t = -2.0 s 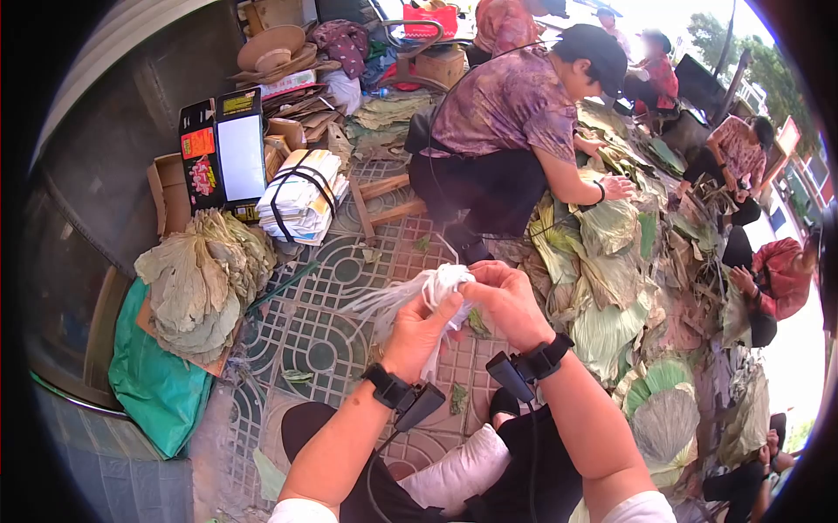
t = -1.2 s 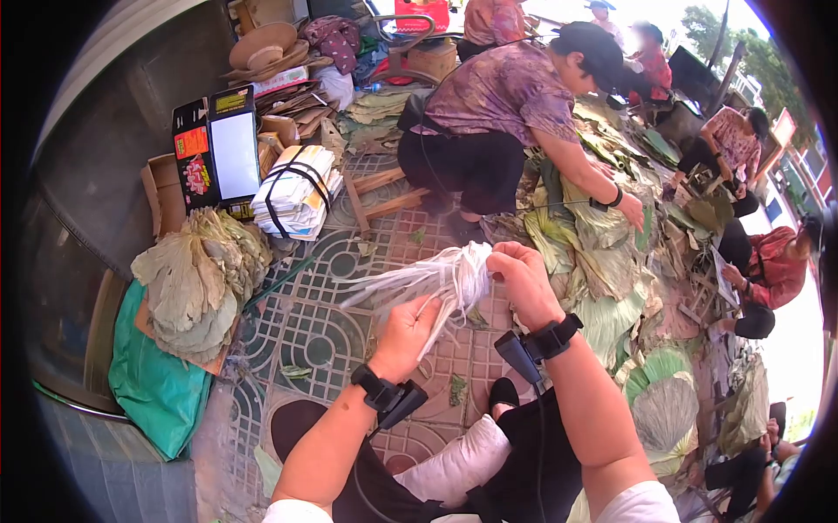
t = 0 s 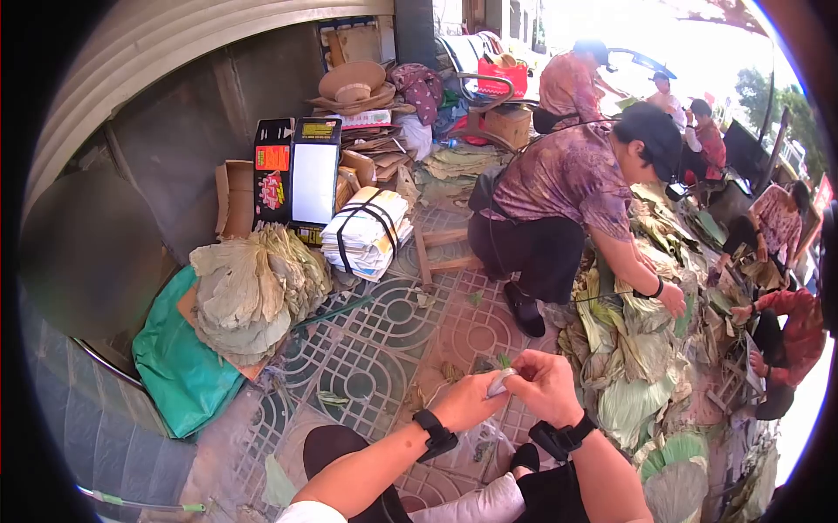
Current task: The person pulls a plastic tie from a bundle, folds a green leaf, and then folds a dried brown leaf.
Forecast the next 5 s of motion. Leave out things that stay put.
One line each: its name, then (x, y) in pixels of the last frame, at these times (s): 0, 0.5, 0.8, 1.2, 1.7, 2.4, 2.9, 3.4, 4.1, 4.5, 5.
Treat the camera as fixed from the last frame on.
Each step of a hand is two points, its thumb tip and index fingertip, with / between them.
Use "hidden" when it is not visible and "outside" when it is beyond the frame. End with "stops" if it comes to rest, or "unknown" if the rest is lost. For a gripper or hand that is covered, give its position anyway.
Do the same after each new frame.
bundle of white plastic ties: (495, 392) (479, 369) (482, 342) (434, 301) (314, 159) (427, 195) stops
white padded seat: (478, 505) (478, 505) hidden hidden hidden (468, 512) outside (471, 521) (471, 503) stops
left hand: (508, 396)/(510, 382) (493, 379)/(496, 374) (489, 361)/(459, 345) (447, 354)/(421, 314) (446, 359)/(430, 326) (480, 483)/(476, 488) (472, 507)/(455, 510) (486, 515)/outside (593, 433)/(596, 429) (665, 403)/(673, 400) (627, 365)/(636, 364)
right hand: (512, 379)/(515, 374) (496, 387)/(513, 336) (483, 382)/(487, 352) (444, 290)/(456, 278) (507, 354)/(498, 341) outside outside (539, 465)/(539, 467) outside unknown

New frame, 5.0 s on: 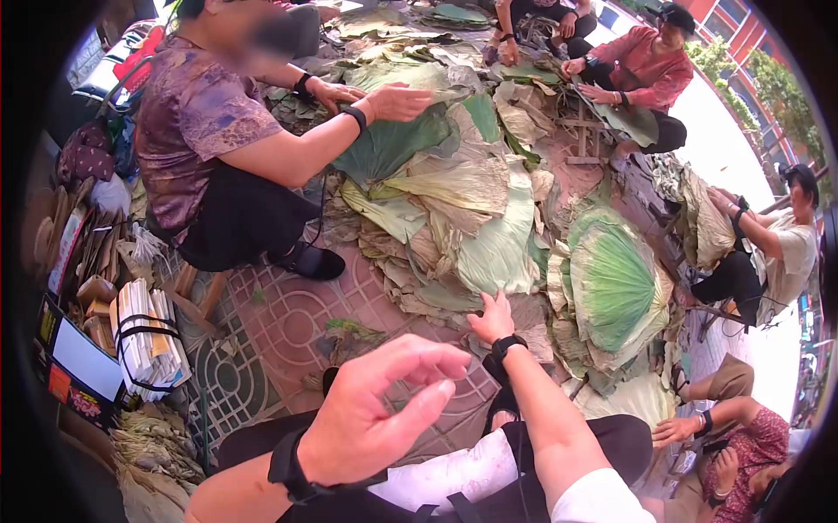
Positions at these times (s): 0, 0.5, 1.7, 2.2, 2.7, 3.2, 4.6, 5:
green lotus leaf: (500, 248) (513, 242) (550, 359) (546, 361) (532, 311) (499, 345) (539, 370) (519, 393)
gray-green lotus leaf half: hidden hidden hidden hidden hidden (624, 374) (636, 396) (632, 411)
left hand: (442, 389)/(460, 363) (421, 367)/(437, 346) (490, 328)/(491, 311) (554, 337)/(557, 314) (527, 310)/(536, 284) (478, 340)/(510, 310) (533, 406)/(575, 330) (516, 337)/(516, 335)
right hand: (471, 318)/(481, 294) (495, 279)/(507, 274) (659, 311)/(649, 298) (579, 377)/(614, 308) (589, 350)/(609, 326) (635, 349)/(626, 322) (568, 392)/(573, 378) (607, 359)/(601, 351)

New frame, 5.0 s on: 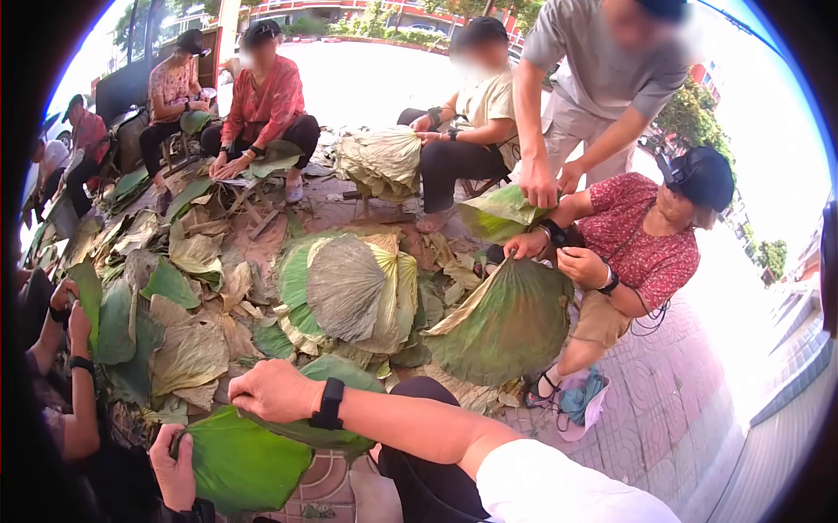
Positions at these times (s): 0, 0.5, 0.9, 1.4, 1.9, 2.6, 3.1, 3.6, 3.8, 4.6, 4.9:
green lotus leaf: (246, 460) (215, 465) (232, 478) (247, 499) (237, 514) (224, 478) (178, 474) (149, 494) (156, 481) (233, 483) (239, 472)
gray-green lotus leaf half: (334, 399) (313, 432) (283, 429) (268, 429) (236, 418) (271, 444) (330, 385) (349, 392) (312, 418) (264, 445) (266, 426)
narrow green leaf strip: hidden hidden hidden hidden hidden hidden (248, 368) (287, 404) (271, 496) outside outside
left hand: (185, 437)/(184, 436) (180, 439)/(181, 435) (206, 451)/(206, 444) (221, 465)/(221, 462) (198, 459)/(203, 456) (192, 468)/(194, 452) (130, 482)/(128, 473) (116, 487)/(117, 480) (122, 472)/(131, 464) (205, 438)/(207, 431) (205, 434)/(207, 430)
right hand: (240, 400)/(240, 397) (250, 404)/(253, 395) (233, 454)/(225, 443) (231, 464)/(230, 458) (215, 469)/(210, 463) (221, 421)/(224, 421) (278, 353)/(280, 353) (302, 382)/(300, 376) (263, 420)/(251, 397) (207, 430)/(209, 425) (213, 436)/(211, 427)

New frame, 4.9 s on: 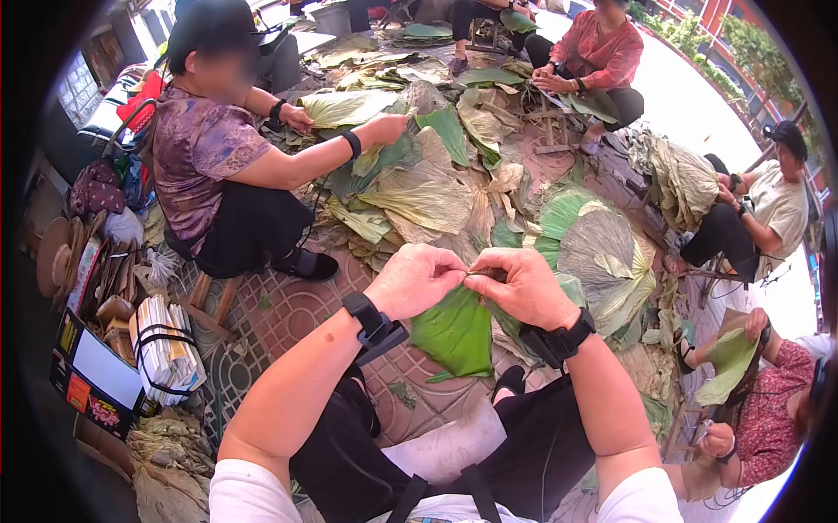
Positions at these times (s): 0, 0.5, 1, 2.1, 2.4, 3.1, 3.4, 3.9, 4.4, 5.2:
green lotus leaf: (456, 332) (450, 330) (462, 300) (418, 336) (420, 328) (442, 347) (462, 344) (389, 302) (315, 267) (378, 294)
gray-green lotus leaf half: (537, 320) (569, 295) (556, 310) (522, 339) (511, 338) (506, 366) (512, 361) (557, 324) (611, 344) (505, 333)
triangular green leaf piece: hidden hidden hidden hidden hidden hidden hidden (493, 293) (527, 300) (450, 381)
left hand: (457, 276)/(457, 274) (469, 271)/(472, 272) (411, 296)/(410, 293) (435, 291)/(439, 281) (444, 286)/(444, 277) (452, 274)/(452, 263) (462, 272)/(465, 262) (362, 246)/(363, 241) (248, 231)/(249, 226) (380, 256)/(383, 247)
right hand: (472, 286)/(473, 276) (479, 280)/(489, 275) (537, 249)/(539, 250) (480, 297)/(471, 280) (461, 292)/(458, 289) (468, 270)/(459, 276) (488, 249)/(482, 252) (551, 236)/(549, 235) (615, 270)/(616, 271) (469, 287)/(467, 267)

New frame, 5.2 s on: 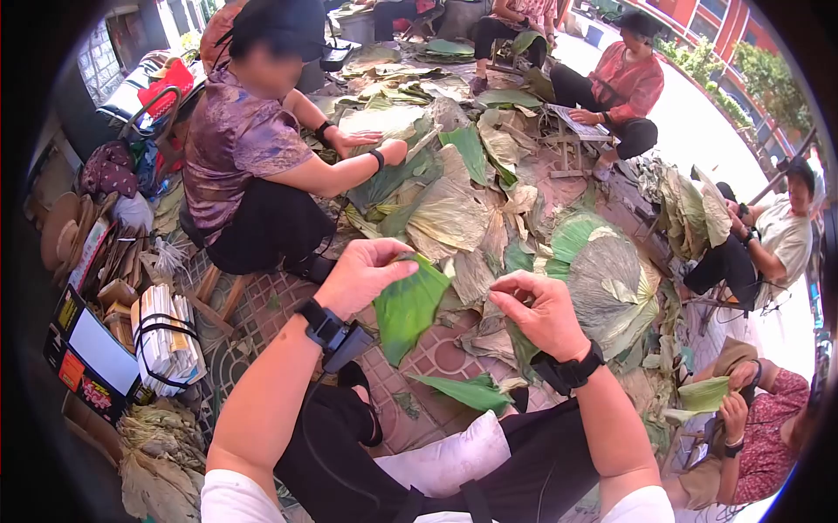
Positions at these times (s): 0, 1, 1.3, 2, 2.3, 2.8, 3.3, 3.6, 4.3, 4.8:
green lotus leaf: (409, 303) (489, 338) (474, 320) (427, 305) (431, 306) (424, 273) (322, 256) (341, 268) (456, 327) (471, 331)
gray-green lotus leaf half: (526, 346) (536, 373) (551, 348) (513, 349) (516, 341) (532, 354) (608, 366) (574, 381) (514, 335) (515, 357)
green leaf strip with pale underside: hidden hidden hidden hidden hidden (511, 318) (598, 319) (523, 380) (483, 369) (483, 369)
left hand: (414, 267)/(417, 259) (477, 285)/(482, 269) (463, 274)/(465, 266) (436, 274)/(443, 265) (439, 275)/(439, 259) (407, 229)/(411, 218) (268, 209)/(271, 201) (331, 220)/(333, 213) (469, 282)/(474, 274) (491, 272)/(493, 260)
right hand: (496, 302)/(494, 284) (498, 287)/(495, 288) (551, 259)/(548, 261) (468, 307)/(465, 265) (473, 305)/(474, 302) (528, 266)/(525, 276) (624, 291)/(626, 301) (529, 350)/(533, 334) (487, 278)/(484, 274) (505, 267)/(498, 269)

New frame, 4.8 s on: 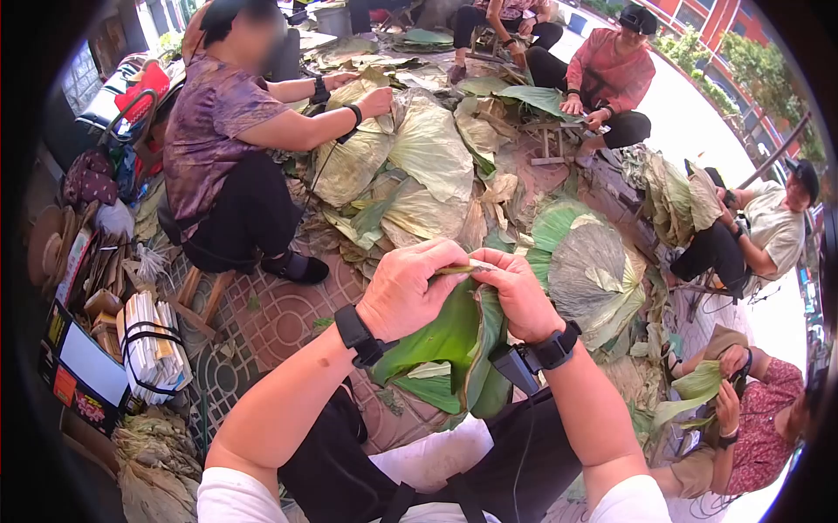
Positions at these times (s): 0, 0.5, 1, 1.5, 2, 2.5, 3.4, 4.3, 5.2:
green lotus leaf: (439, 333) (439, 302) (406, 280) (308, 252) (299, 253) (377, 279) (461, 310) (430, 292) (406, 240)
gray-green lotus leaf half: (487, 360) (501, 356) (508, 359) (572, 355) (582, 365) (543, 337) (500, 334) (504, 352) (521, 348)
broad green leaf strip: hidden hidden (473, 296) (535, 287) (553, 314) (441, 373) stops
left hand: (458, 270)/(460, 258) (444, 274)/(448, 259) (404, 239)/(405, 229) (242, 204)/(240, 198) (262, 204)/(264, 197) (366, 230)/(373, 225) (461, 272)/(461, 265) (432, 244)/(435, 239) (386, 218)/(390, 201)
right hand: (473, 264)/(466, 266) (467, 275)/(463, 279) (506, 254)/(502, 260) (617, 260)/(614, 263) (568, 295)/(564, 291) (518, 278)/(515, 274) (474, 263)/(475, 269) (488, 247)/(483, 249) (497, 261)/(496, 266)

